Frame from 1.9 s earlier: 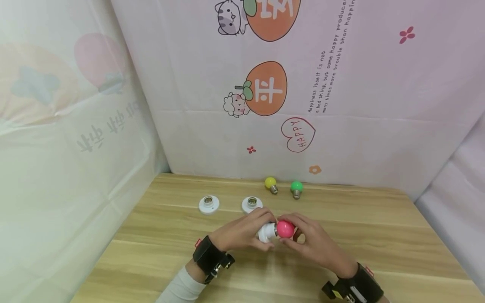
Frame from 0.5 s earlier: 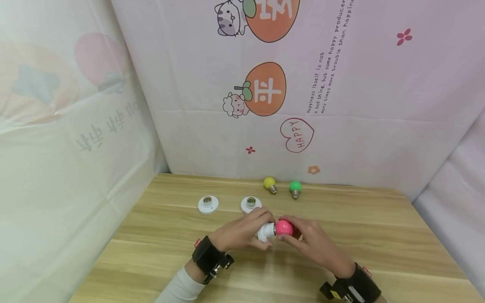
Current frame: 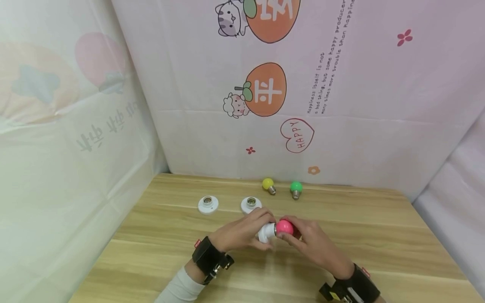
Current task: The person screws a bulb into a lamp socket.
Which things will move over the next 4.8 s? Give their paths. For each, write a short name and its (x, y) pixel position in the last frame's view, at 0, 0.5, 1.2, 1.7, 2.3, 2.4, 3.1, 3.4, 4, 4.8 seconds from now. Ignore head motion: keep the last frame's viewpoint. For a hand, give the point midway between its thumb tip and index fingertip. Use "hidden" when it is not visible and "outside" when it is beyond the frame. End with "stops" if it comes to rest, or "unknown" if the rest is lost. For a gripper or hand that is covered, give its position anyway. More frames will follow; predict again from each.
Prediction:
pink light bulb: (284, 228) (285, 228) (284, 227) (285, 226) (282, 221) (283, 220) (286, 217) (290, 216) (295, 214) (303, 214)
white lamp socket: (266, 232) (266, 232) (266, 232) (269, 233) (272, 232) (273, 232) (279, 229) (283, 227) (289, 224) (298, 224)
right hand: (284, 229) (283, 228) (283, 227) (284, 225) (283, 222) (284, 221) (289, 218) (293, 216) (299, 215) (305, 214)

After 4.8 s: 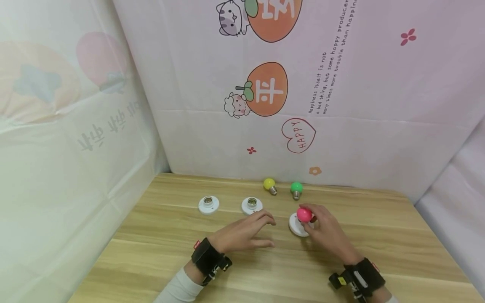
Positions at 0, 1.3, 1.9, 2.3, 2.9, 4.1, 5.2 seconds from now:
right hand: (306, 215) (310, 215) (310, 213) (304, 207) (298, 196) (300, 187) (299, 188)

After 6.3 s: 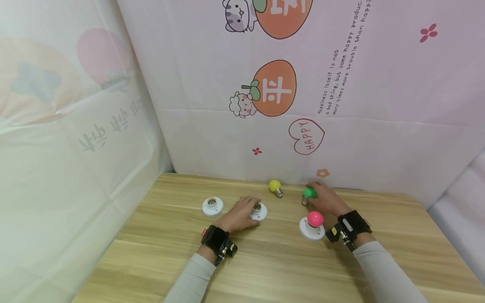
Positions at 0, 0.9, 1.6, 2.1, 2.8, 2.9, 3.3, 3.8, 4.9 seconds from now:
green light bulb: (308, 194) (312, 193) (312, 195) (310, 199) (308, 200) (307, 200) (303, 203) (299, 208) (291, 215)
white lamp socket: (258, 210) (257, 212) (257, 215) (258, 215) (261, 217) (262, 217) (263, 217) (265, 218) (271, 220)
left hand: (265, 212) (264, 214) (265, 217) (268, 217) (271, 220) (272, 220) (273, 219) (275, 221) (282, 223)
right hand: (311, 193) (310, 193) (312, 195) (310, 199) (307, 199) (306, 200) (303, 204) (300, 208) (294, 215)

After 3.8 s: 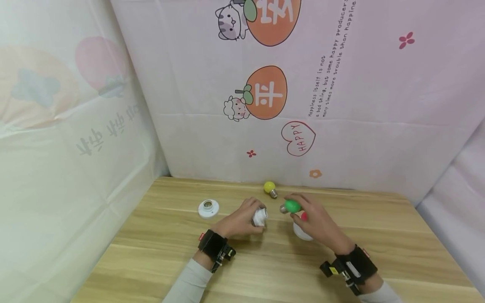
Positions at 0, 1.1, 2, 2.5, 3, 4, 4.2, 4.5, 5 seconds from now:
green light bulb: (292, 206) (284, 213) (284, 216) stops
left hand: (269, 220) (276, 222) (278, 224) stops
right hand: (293, 207) (287, 213) (286, 216) stops

